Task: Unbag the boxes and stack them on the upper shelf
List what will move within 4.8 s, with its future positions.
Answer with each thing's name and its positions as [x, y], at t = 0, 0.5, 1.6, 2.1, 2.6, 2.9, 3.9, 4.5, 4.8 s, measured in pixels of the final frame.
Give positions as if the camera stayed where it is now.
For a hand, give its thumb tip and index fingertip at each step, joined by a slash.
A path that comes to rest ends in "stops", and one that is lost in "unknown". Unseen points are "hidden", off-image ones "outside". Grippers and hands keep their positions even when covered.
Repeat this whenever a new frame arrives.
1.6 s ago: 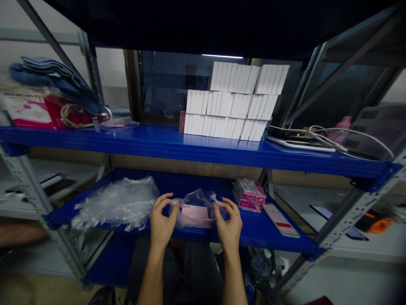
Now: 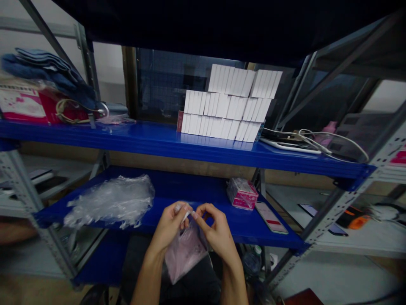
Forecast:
pink medicine box: [186, 254] [185, 233] [191, 222] [189, 219] [186, 202] [188, 202] [244, 185] stops
clear plastic bag: [187, 247] [185, 229] [191, 217] [189, 218] [185, 202] [187, 201] [244, 182] stops
left hand: [191, 205]/[191, 212] [185, 227]/[195, 223] [168, 201]/[165, 208] [174, 210]/[167, 208] [183, 204]/[182, 204] [186, 204]/[183, 202] [239, 182]/[237, 180] [192, 202]/[194, 201] [129, 195]/[132, 194]
right hand: [194, 212]/[195, 218] [189, 224]/[185, 207] [214, 200]/[218, 211] [212, 206]/[216, 206] [188, 206]/[195, 197] [192, 206]/[197, 195] [248, 182]/[246, 175] [190, 191]/[186, 189] [152, 202]/[149, 198]

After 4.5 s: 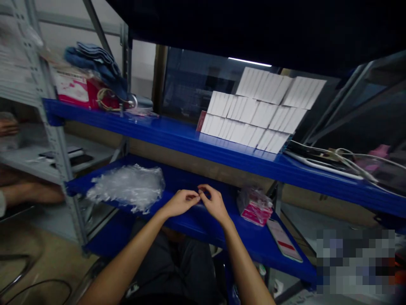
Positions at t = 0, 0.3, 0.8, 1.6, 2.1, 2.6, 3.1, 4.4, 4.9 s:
pink medicine box: [201, 121] [201, 121] [201, 121] [201, 121] [201, 121] [201, 121] [201, 121] [201, 121] [193, 122]
clear plastic bag: hidden hidden [147, 179] [190, 199] [193, 185] [191, 194] [193, 203] [191, 195] [191, 195]
left hand: [201, 202]/[203, 202] [143, 183]/[145, 183] [138, 181]/[141, 179] [180, 194]/[187, 195] [178, 189]/[180, 169] [176, 197]/[180, 177] [182, 214]/[186, 180] [199, 114]/[201, 115] [191, 128]/[194, 122]
right hand: [201, 192]/[197, 188] [162, 194]/[159, 190] [163, 177]/[161, 174] [205, 194]/[201, 195] [214, 199]/[206, 195] [216, 205]/[201, 198] [205, 204]/[205, 197] [209, 122]/[206, 128] [196, 117]/[197, 116]

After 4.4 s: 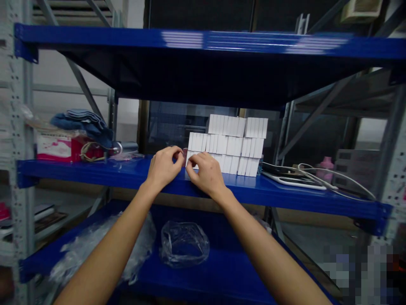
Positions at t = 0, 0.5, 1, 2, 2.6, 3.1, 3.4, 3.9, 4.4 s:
pink medicine box: [185, 158] [177, 160] [179, 158] [193, 249] [194, 237] [183, 237] [183, 237] [179, 258] [177, 260]
clear plastic bag: [184, 243] [184, 243] [184, 243] [184, 243] [184, 243] [184, 243] [187, 238] [180, 254] [180, 252]
left hand: [180, 156]/[183, 155] [175, 167]/[178, 160] [170, 156]/[168, 141] [177, 257]/[174, 235] [182, 245]/[174, 226] [174, 248]/[175, 247] [177, 247]/[174, 252] [166, 247]/[164, 252] [163, 238]/[165, 239]
right hand: [189, 162]/[188, 167] [179, 157]/[180, 155] [182, 156]/[185, 142] [207, 255]/[208, 235] [210, 247]/[214, 233] [200, 252]/[202, 249] [198, 254]/[197, 263] [195, 254]/[198, 270] [217, 245]/[215, 244]

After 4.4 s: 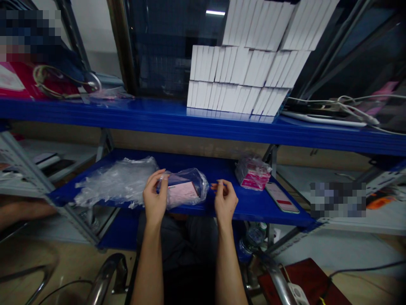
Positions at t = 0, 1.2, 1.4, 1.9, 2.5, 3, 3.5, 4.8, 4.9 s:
pink medicine box: [182, 192] [185, 246] [190, 253] [194, 226] [195, 233] [196, 226] [203, 239] [196, 198] [196, 196]
clear plastic bag: [185, 187] [187, 243] [194, 250] [199, 226] [200, 232] [200, 226] [206, 243] [198, 197] [198, 196]
left hand: [167, 177]/[169, 177] [210, 216]/[210, 202] [213, 221]/[204, 227] [201, 193]/[203, 205] [199, 187]/[199, 195] [196, 205]/[210, 204] [199, 192]/[205, 196] [182, 188]/[177, 188] [182, 187]/[179, 179]
right hand: [220, 181]/[217, 180] [204, 201]/[198, 200] [201, 204]/[197, 199] [203, 198]/[206, 198] [202, 201]/[204, 206] [198, 203]/[202, 192] [204, 195]/[199, 188] [218, 185]/[222, 182] [211, 186]/[215, 177]

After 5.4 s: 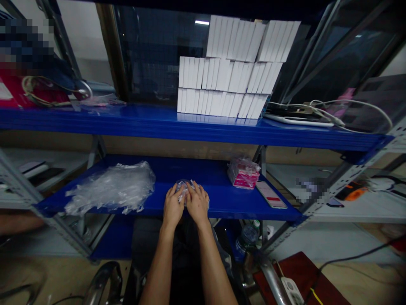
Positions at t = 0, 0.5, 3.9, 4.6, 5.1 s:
pink medicine box: [185, 193] [184, 195] [245, 164] stops
clear plastic bag: [184, 190] [183, 192] [244, 161] stops
left hand: [183, 194]/[184, 186] [184, 195]/[185, 189] [197, 183]/[198, 174] stops

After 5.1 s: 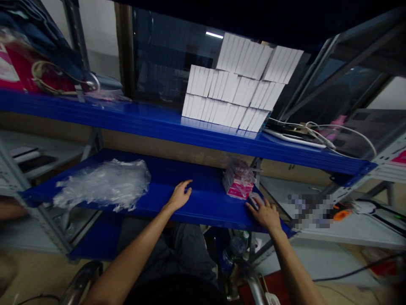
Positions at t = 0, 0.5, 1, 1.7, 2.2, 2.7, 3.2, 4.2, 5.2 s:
clear plastic bag: hidden hidden [130, 176] [140, 174] [173, 177] [182, 186] [181, 183] [183, 188] [184, 193]
left hand: [190, 189]/[193, 181] [135, 175]/[139, 173] [117, 185]/[126, 181] [135, 177]/[143, 172] [157, 180]/[165, 177] [165, 188]/[174, 190] [170, 184]/[170, 183] [173, 199]/[185, 170] [176, 199]/[176, 187]
right hand: [249, 207]/[254, 203] [155, 190]/[155, 189] [138, 177]/[139, 177] [157, 175]/[146, 171] [185, 176]/[179, 174] [195, 180]/[194, 184] [201, 181]/[191, 178] [196, 182]/[192, 175] [197, 201]/[193, 187]

